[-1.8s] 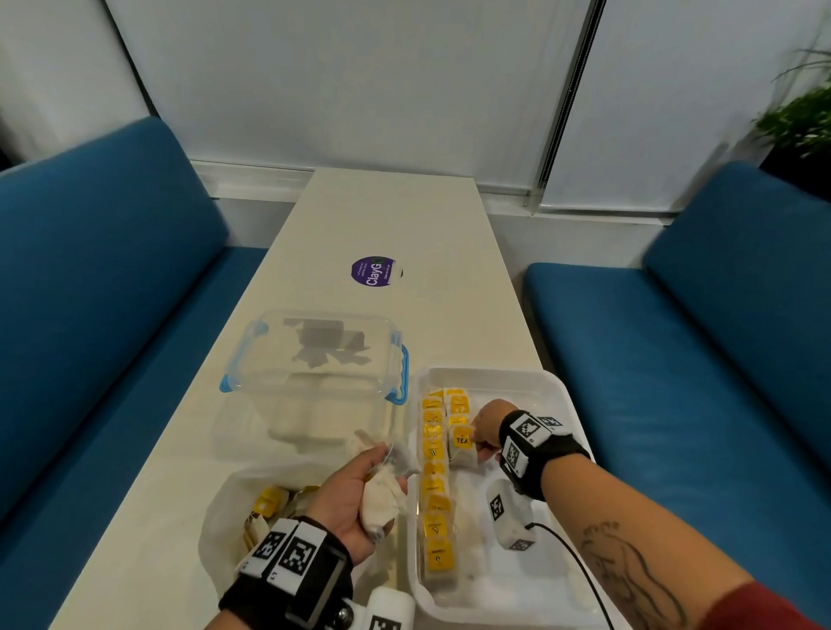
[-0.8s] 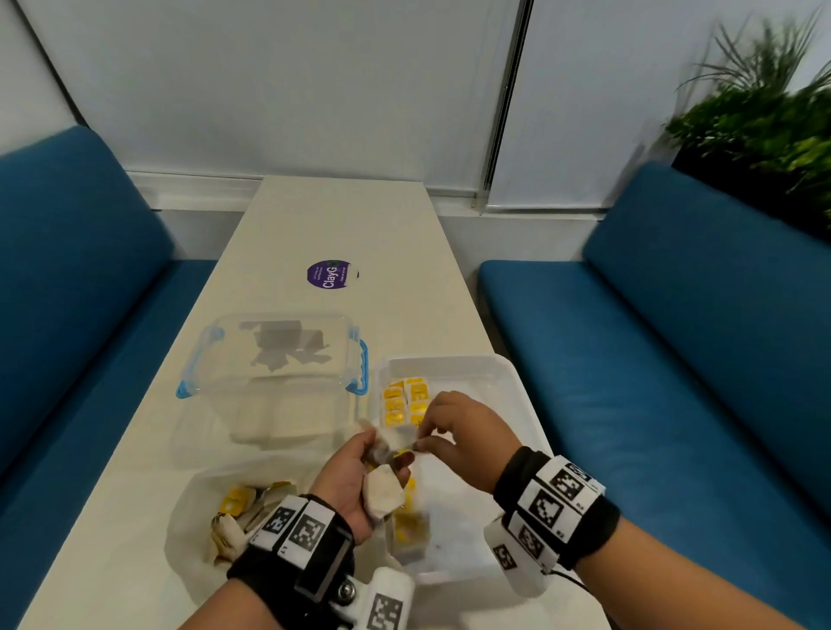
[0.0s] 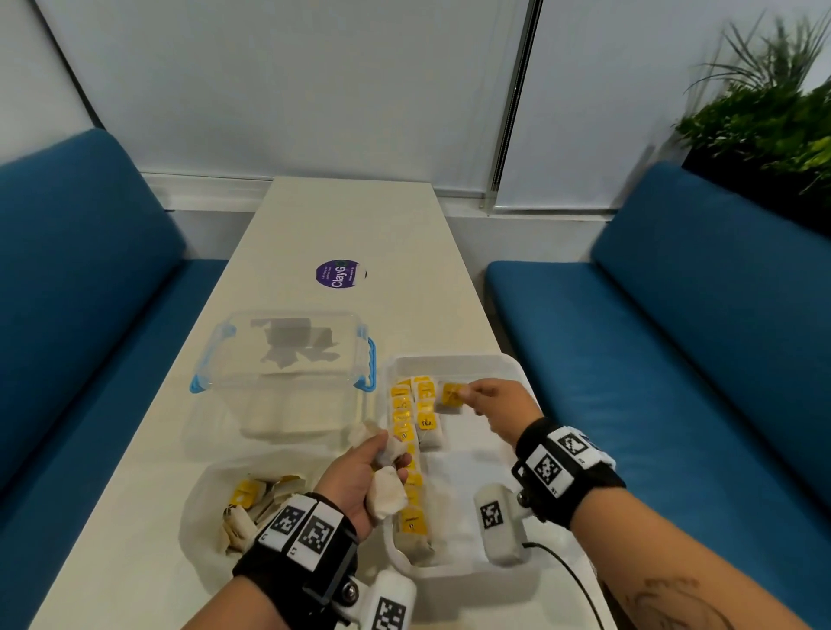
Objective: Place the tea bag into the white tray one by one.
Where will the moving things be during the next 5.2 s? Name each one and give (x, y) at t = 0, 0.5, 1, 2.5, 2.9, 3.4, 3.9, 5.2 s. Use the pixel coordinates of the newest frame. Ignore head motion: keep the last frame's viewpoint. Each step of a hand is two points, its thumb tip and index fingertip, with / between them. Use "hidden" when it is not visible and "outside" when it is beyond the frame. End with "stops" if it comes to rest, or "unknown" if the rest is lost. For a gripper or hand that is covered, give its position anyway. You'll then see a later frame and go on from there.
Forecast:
tea bag with yellow tag: (451, 397) (437, 439) (430, 440) hidden hidden (430, 434) stops
tea bag with yellow tag: hidden hidden hidden (435, 430) (446, 480) (461, 543) hidden (450, 393)
small bunch of tea bags: (386, 479) (373, 478) (365, 479) (404, 472) (402, 476) (387, 471) (369, 467) (376, 465)
left hand: (389, 430)/(401, 442) (379, 432)/(387, 438) (371, 433)/(377, 437) (430, 425)/(429, 426) (413, 447)/(417, 439) (402, 442)/(397, 439) (384, 436)/(380, 436) (389, 415)/(387, 425)
right hand: (459, 386)/(453, 393) (447, 434)/(448, 430) (436, 441)/(448, 438) (444, 438)/(438, 414) (415, 465)/(403, 442) (470, 521)/(450, 495) unknown

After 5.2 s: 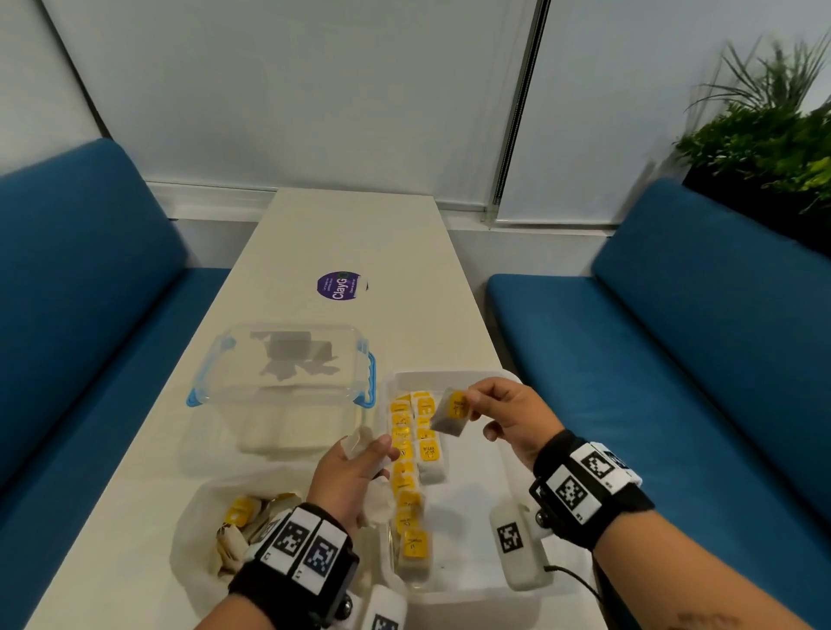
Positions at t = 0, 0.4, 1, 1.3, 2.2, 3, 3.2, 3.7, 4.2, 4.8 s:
tea bag with yellow tag: (451, 412) (460, 431) (433, 469) (432, 471) hidden hidden hidden (431, 466) stops
tea bag with yellow tag: hidden hidden hidden hidden (406, 467) (423, 468) (432, 456) (446, 441) (432, 491) (434, 488)
small bunch of tea bags: (374, 486) (365, 482) (361, 492) (360, 498) (397, 521) (400, 518) (401, 513) (382, 504) (367, 505) (371, 513)
left hand: (388, 433)/(387, 444) (383, 440)/(382, 448) (373, 442)/(374, 447) (370, 442)/(368, 445) (414, 460)/(414, 479) (446, 487)/(403, 458) (432, 466)/(400, 463) (394, 458)/(383, 452) (379, 463)/(372, 450) (362, 438)/(393, 451)
right hand: (464, 394)/(466, 400) (462, 409)/(465, 418) (442, 458)/(443, 455) (429, 457)/(444, 455) (401, 441)/(411, 447) (439, 474)/(430, 442) (445, 457)/(431, 417) (444, 436)/(453, 437) (440, 484)/(441, 476) (443, 437)/(449, 432)

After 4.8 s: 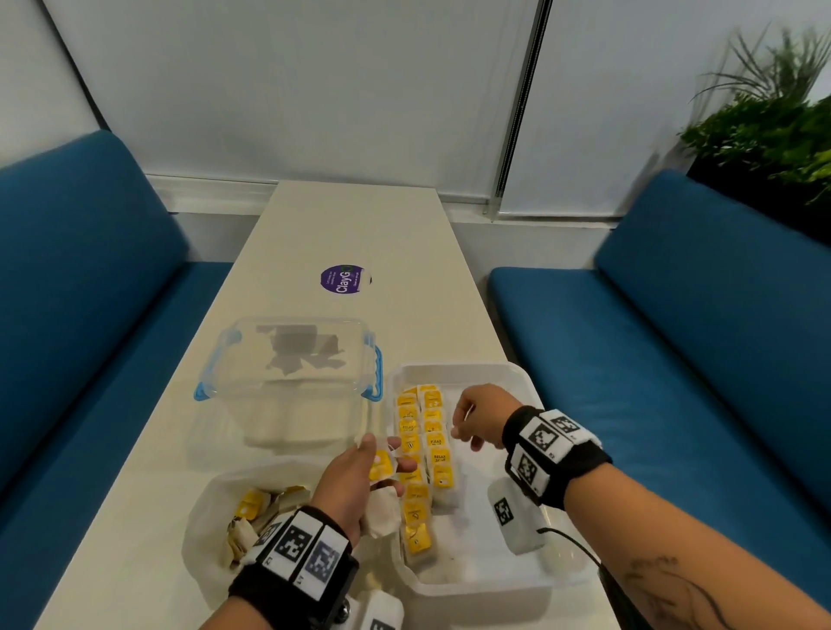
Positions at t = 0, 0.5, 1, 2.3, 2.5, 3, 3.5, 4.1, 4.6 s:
tea bag with yellow tag: (382, 466) (409, 441) (475, 446) (458, 508) (453, 502) (443, 497) stops
tea bag with yellow tag: hidden hidden (407, 517) (387, 507) (385, 508) (381, 497) (430, 452) (434, 431) (421, 457)
small bunch of tea bags: (382, 505) (409, 502) hidden hidden hidden hidden hidden hidden hidden
left hand: (372, 431)/(403, 444) (389, 414)/(423, 414) (425, 459)/(420, 439) (394, 444)/(395, 433) (392, 444)/(394, 433) (358, 416)/(390, 426) (422, 438)/(441, 450) (428, 421)/(438, 437) (426, 467)/(422, 470)
right hand: (451, 430)/(458, 424) (408, 445)/(431, 452) (481, 423)/(482, 433) (468, 488)/(467, 485) (461, 488)/(466, 496) (421, 437)/(437, 440) (434, 452)/(422, 453) (462, 442)/(453, 448) (427, 476)/(414, 435)

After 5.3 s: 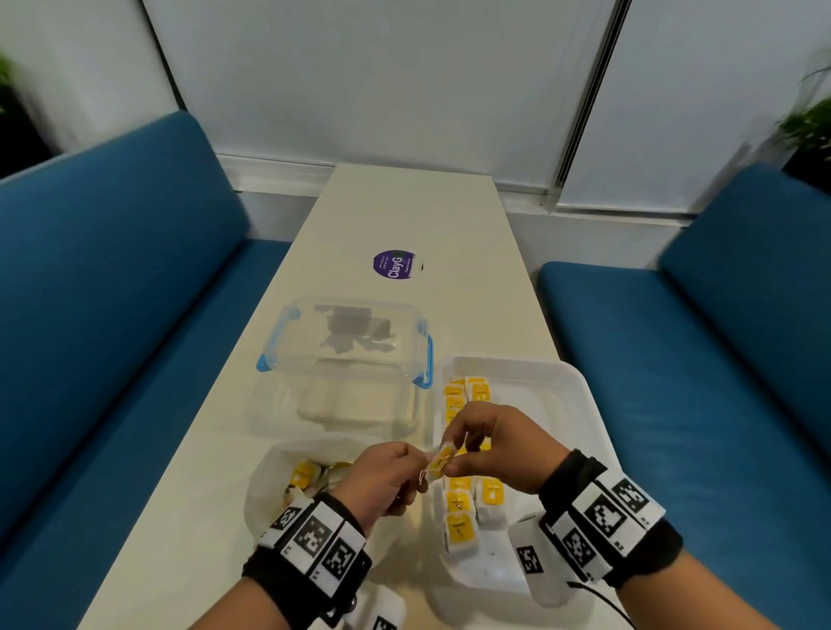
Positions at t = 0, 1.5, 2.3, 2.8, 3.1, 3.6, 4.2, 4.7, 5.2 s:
tea bag with yellow tag: (440, 461) (491, 517) (492, 509) stops
large bunch of tea bags: hidden (325, 484) (310, 497) (313, 501) (310, 484) (369, 399) (455, 429) (454, 446) (458, 468)
translucent white plastic bag: (306, 500) (306, 500) (308, 540) (310, 541) (309, 534) (314, 485) stops
left hand: (433, 453)/(428, 471) (459, 470)/(467, 467) (278, 519)/(297, 469) (270, 508)/(283, 450) (263, 498)/(278, 447) (311, 385)/(390, 398) (449, 390)/(474, 400) (454, 409)/(476, 420) (478, 442)/(487, 451)
right hand: (440, 469)/(445, 452) (498, 516)/(517, 520) (308, 530)/(320, 476) (332, 527)/(315, 496) (334, 470)/(327, 450) (369, 403)/(369, 355) (459, 440)/(444, 384) (497, 393)/(494, 390) (479, 411)/(475, 387)

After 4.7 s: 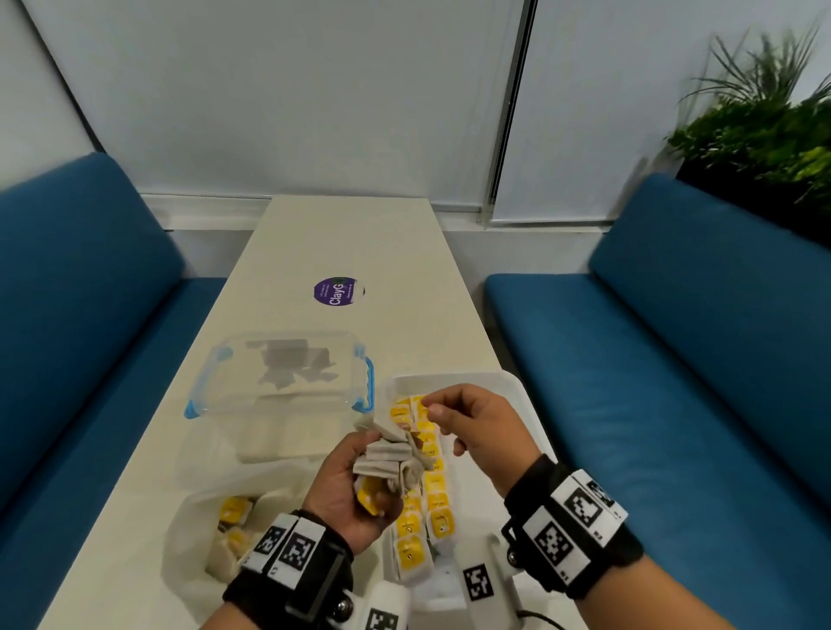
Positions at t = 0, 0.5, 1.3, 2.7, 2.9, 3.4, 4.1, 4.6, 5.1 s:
tea bag with yellow tag: hidden (413, 435) (413, 442) (461, 388) (457, 402) (450, 504) (444, 550) stops
large bunch of tea bags: (387, 468) (391, 490) (401, 484) (382, 481) (381, 475) (375, 478) (366, 492) (379, 490) (396, 510)
left hand: (385, 430)/(408, 438) (406, 460)/(423, 468) (419, 443)/(401, 463) (396, 437)/(397, 458) (383, 445)/(394, 457) (378, 443)/(391, 458) (368, 445)/(379, 468) (385, 437)/(396, 463) (414, 507)/(435, 461)
right hand: (426, 409)/(421, 407) (411, 429)/(404, 406) (407, 434)/(426, 443) (455, 373)/(468, 382) (467, 395)/(461, 395) (447, 493)/(447, 484) (452, 543)/(461, 541) (412, 427)/(419, 431) (409, 493)/(399, 459)

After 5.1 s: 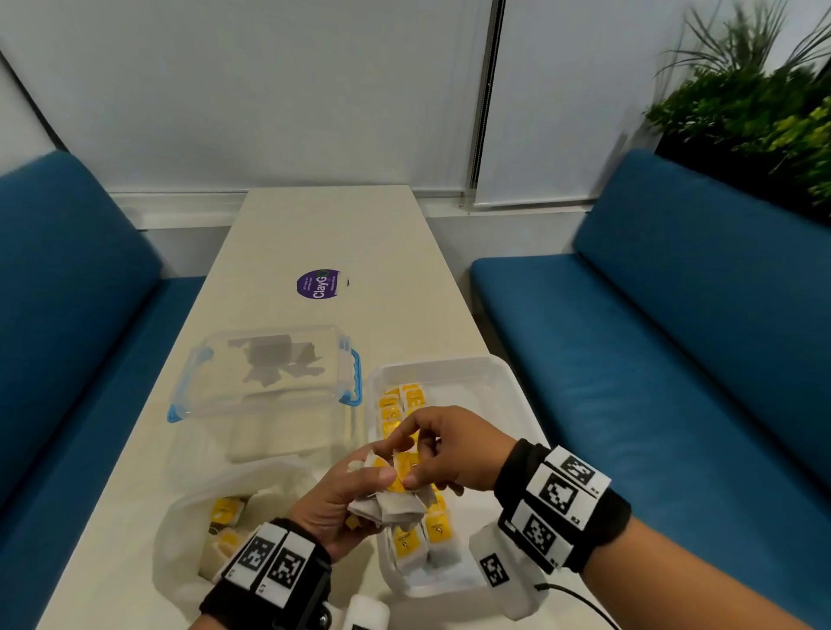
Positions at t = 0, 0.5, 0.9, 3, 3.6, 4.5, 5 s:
tea bag with yellow tag: (408, 469) (421, 486) (421, 488) (434, 384) stops
tea bag with yellow tag: hidden (388, 487) (384, 484) (376, 456) (399, 477) (411, 470) (445, 401)
large bunch of tea bags: (384, 501) (375, 504) (370, 500) (364, 471) (383, 495) (376, 479) (373, 476)
left hand: (402, 497)/(423, 450) (392, 506)/(424, 455) (387, 508)/(419, 461) (373, 501)/(412, 446) (402, 462)/(419, 450) (400, 446)/(404, 428) (380, 453)/(391, 437)
right hand: (399, 483)/(388, 449) (409, 484)/(380, 451) (412, 489)/(386, 453) (438, 386)/(448, 394) (388, 492)/(381, 453) (411, 482)/(411, 441) (452, 381)/(450, 384)

